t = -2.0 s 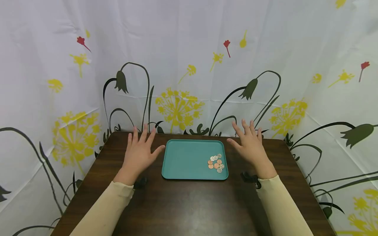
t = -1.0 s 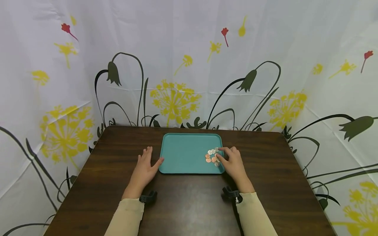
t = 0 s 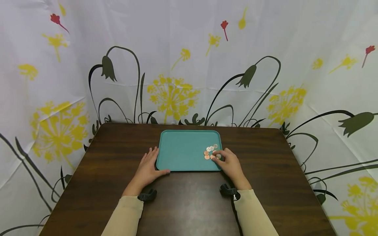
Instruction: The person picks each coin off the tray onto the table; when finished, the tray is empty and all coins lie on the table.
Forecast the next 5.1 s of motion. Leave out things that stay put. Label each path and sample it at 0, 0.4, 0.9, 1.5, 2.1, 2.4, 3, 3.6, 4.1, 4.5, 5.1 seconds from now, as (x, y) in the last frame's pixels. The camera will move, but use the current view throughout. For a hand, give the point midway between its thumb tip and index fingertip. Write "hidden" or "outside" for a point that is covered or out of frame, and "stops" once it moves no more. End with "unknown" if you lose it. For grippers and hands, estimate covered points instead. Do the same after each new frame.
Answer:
copper coin: (212, 157) (212, 156) (237, 146) (235, 142) (231, 144) stops
copper coin: (211, 153) (211, 153) (211, 153) (211, 153) (211, 153) (211, 153) (211, 154) (212, 154) (237, 144) (238, 147) (238, 148)
right hand: (204, 155) (207, 157) (230, 144) (230, 141) (225, 146) (224, 145) (203, 154) (205, 155) (229, 144) (232, 145) (232, 147)

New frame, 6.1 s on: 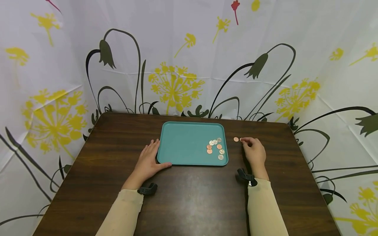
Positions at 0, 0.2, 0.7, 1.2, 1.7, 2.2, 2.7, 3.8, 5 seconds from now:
copper coin: (219, 146) (219, 146) (219, 146) (219, 146) (220, 148) (220, 144) (242, 136) (247, 140) (247, 140)
right hand: (234, 140) (234, 139) (217, 142) (212, 146) (212, 147) (214, 144) (235, 136) (240, 140) (238, 138)

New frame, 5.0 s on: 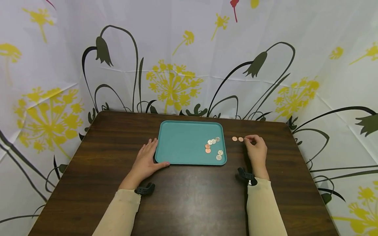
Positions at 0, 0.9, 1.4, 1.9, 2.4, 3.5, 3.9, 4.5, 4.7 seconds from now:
copper coin: (207, 146) (207, 147) (208, 148) (210, 148) (210, 146) (254, 141) stops
right hand: (237, 138) (201, 147) (201, 149) (201, 148) (202, 146) (247, 140) stops

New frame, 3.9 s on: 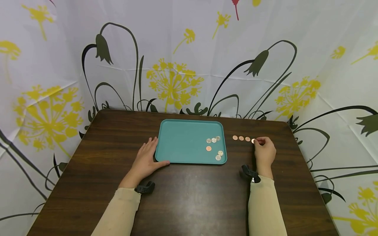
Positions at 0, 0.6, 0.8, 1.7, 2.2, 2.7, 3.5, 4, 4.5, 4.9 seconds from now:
silver coin: (220, 153) (220, 153) (220, 153) (220, 153) (219, 153) (219, 149) (221, 145) (216, 143) stops
right hand: (248, 140) (247, 140) (248, 140) (224, 140) (211, 150) (210, 148) (216, 146) (209, 143) (210, 141) (211, 144)

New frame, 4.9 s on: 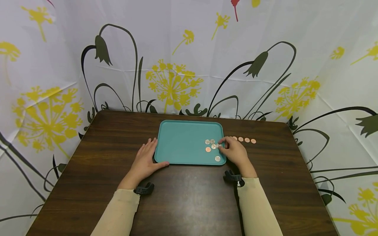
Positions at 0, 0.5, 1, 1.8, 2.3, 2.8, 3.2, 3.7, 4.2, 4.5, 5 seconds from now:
silver coin: (219, 145) (218, 151) (223, 146) (235, 146) (235, 145) hidden hidden hidden hidden hidden hidden
silver coin: (217, 159) (217, 159) (217, 159) (217, 159) (217, 159) (217, 159) (217, 159) (218, 151) stops
right hand: (211, 145) (212, 150) (216, 146) (228, 145) (228, 143) (220, 144) (211, 152) (209, 149) (209, 148) (209, 149) (213, 150)

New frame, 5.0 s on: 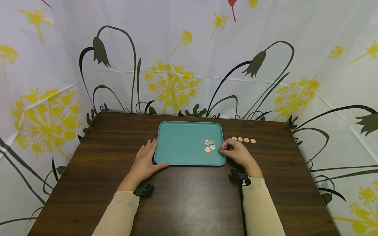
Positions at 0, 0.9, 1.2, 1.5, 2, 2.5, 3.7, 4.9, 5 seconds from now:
silver coin: (220, 151) (238, 141) (243, 143) stops
right hand: (213, 150) (230, 141) (235, 142) (234, 144) (233, 144) (233, 144) (208, 144) (205, 147) (206, 147)

